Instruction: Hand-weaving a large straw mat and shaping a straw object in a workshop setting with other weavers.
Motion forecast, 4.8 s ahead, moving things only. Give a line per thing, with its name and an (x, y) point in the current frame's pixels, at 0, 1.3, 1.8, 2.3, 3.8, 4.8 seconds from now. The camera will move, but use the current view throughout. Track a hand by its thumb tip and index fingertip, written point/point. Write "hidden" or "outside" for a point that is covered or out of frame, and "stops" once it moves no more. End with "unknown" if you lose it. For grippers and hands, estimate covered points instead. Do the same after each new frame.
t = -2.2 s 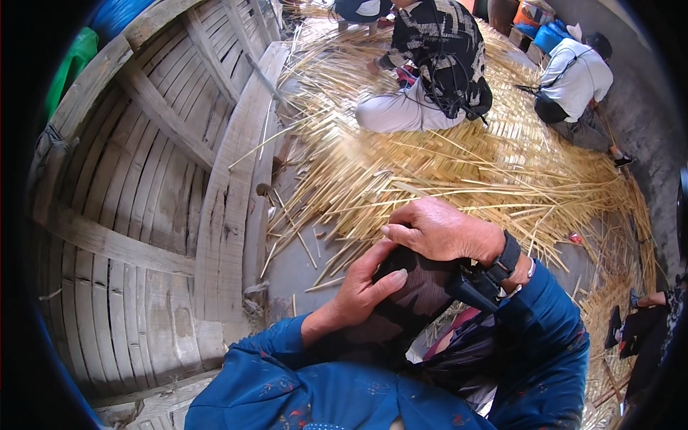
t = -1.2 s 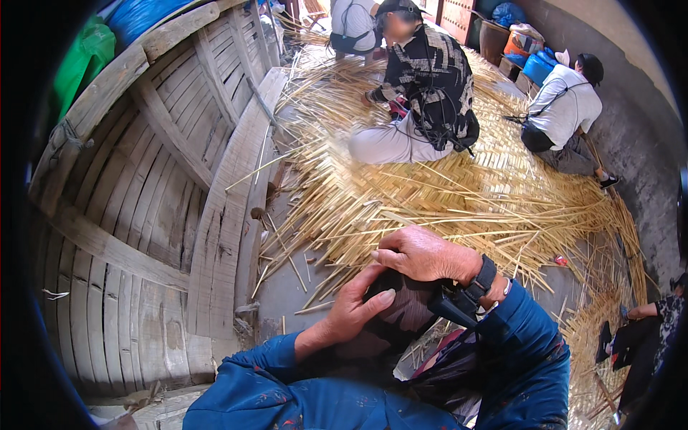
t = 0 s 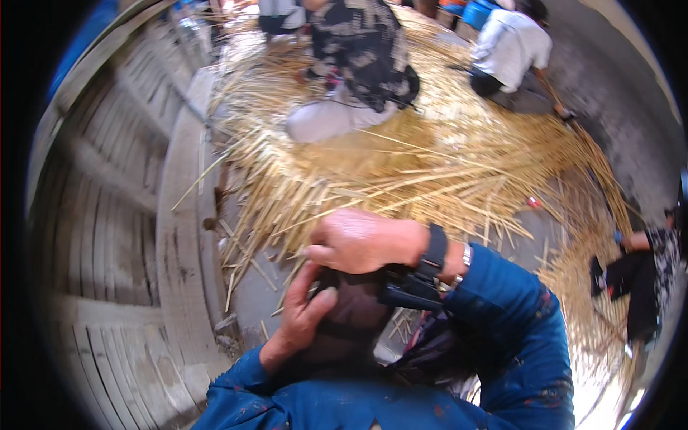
right hand: (311, 253)/(324, 253) (296, 251)/(306, 242) (294, 250)/(304, 241) (295, 250)/(306, 242) (309, 251)/(322, 250) (319, 249)/(329, 249)

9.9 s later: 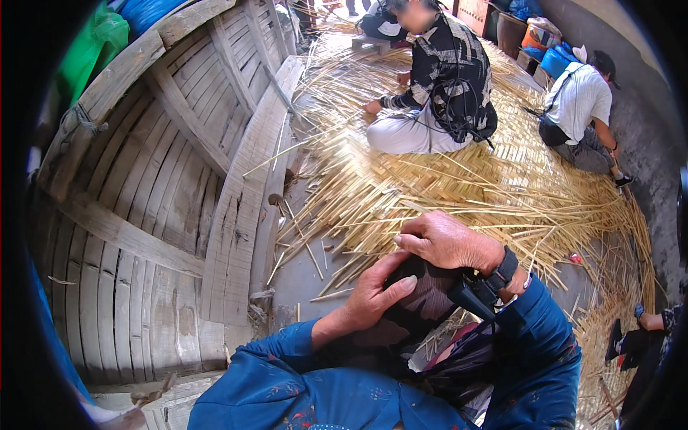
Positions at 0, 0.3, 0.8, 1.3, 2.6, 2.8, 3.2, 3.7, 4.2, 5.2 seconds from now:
left hand: (410, 283)/(414, 250) (410, 282)/(414, 250) (410, 282)/(412, 250) (411, 281)/(415, 250) (395, 277)/(400, 249) (395, 276)/(400, 248) (391, 274)/(398, 247) (390, 276)/(394, 245) (390, 277)/(393, 246) (394, 278)/(399, 250)
right hand: (401, 242)/(410, 244) (400, 242)/(408, 242) (397, 241)/(405, 242) (398, 242)/(407, 243) (387, 241)/(396, 244) (385, 240)/(395, 243) (381, 240)/(393, 243) stops

